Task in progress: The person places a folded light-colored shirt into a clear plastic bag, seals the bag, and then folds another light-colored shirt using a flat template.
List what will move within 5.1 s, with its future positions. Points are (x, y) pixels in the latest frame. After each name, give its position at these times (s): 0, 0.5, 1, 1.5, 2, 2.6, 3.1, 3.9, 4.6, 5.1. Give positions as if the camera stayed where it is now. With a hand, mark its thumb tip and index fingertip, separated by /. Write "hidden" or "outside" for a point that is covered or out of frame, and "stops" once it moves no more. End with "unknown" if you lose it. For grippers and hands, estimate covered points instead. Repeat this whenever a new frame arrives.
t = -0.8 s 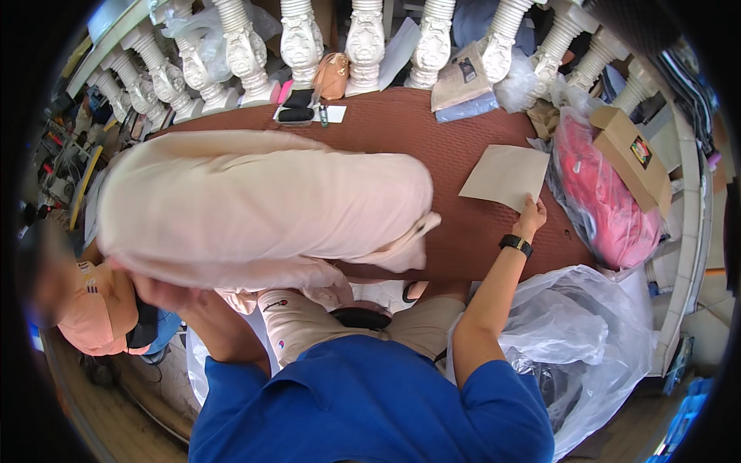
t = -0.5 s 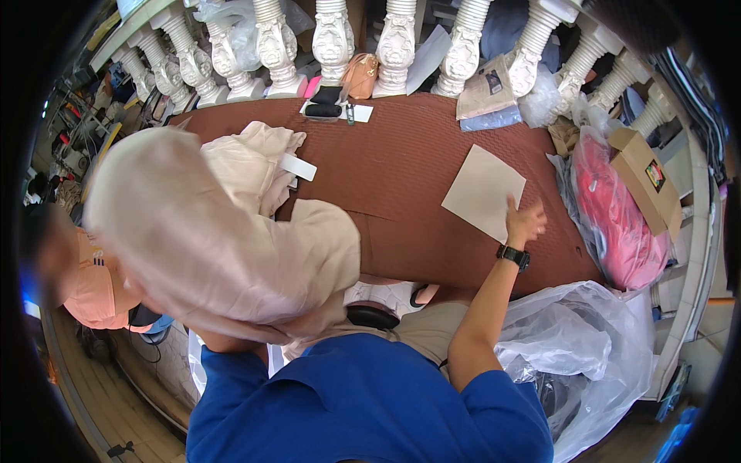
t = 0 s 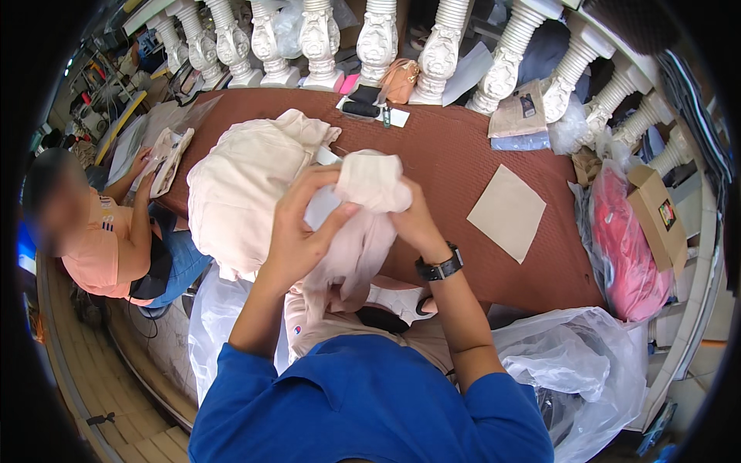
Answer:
pale pink shirt: (357, 226) (362, 213) (376, 214) (376, 226) (369, 229) (373, 227) (377, 228) (381, 226) (388, 226) (382, 202)
left hand: (355, 208)/(348, 180) (339, 228)/(332, 208) (309, 237)/(304, 222) (325, 264)/(325, 247) (301, 219)/(303, 222) (303, 284)/(313, 273) (338, 247)/(333, 229) (370, 216)/(370, 217) (362, 225)/(357, 213) (378, 216)/(357, 170)
right hand: (373, 199)/(365, 179) (390, 145)/(372, 143) (452, 132)/(424, 129) (412, 209)/(410, 188) (408, 174)/(409, 172) (427, 229)/(419, 223) (401, 208)/(398, 196) (385, 209)/(384, 205) (440, 190)/(467, 186) (414, 156)/(415, 138)

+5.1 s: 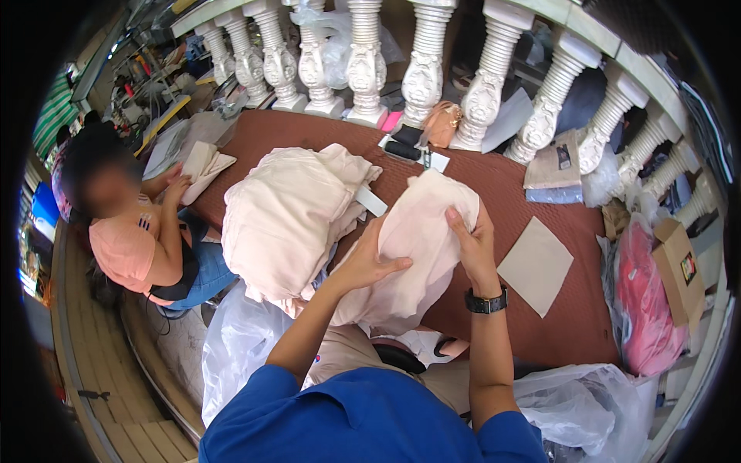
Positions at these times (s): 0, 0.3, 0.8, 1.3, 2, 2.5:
pale pink shirt: (415, 249) (413, 252) (391, 272) (390, 254) stops
left hand: (410, 263)/(394, 215) (406, 299)/(413, 261) (380, 223)/(396, 228) (383, 233)/(367, 215) (362, 255)/(359, 243) (361, 256)/(358, 253)
right hand: (450, 210)/(453, 190) (442, 206)/(441, 182) (437, 229)/(428, 228) (435, 250)/(444, 241) (487, 181)/(498, 169) (485, 161)/(493, 160)

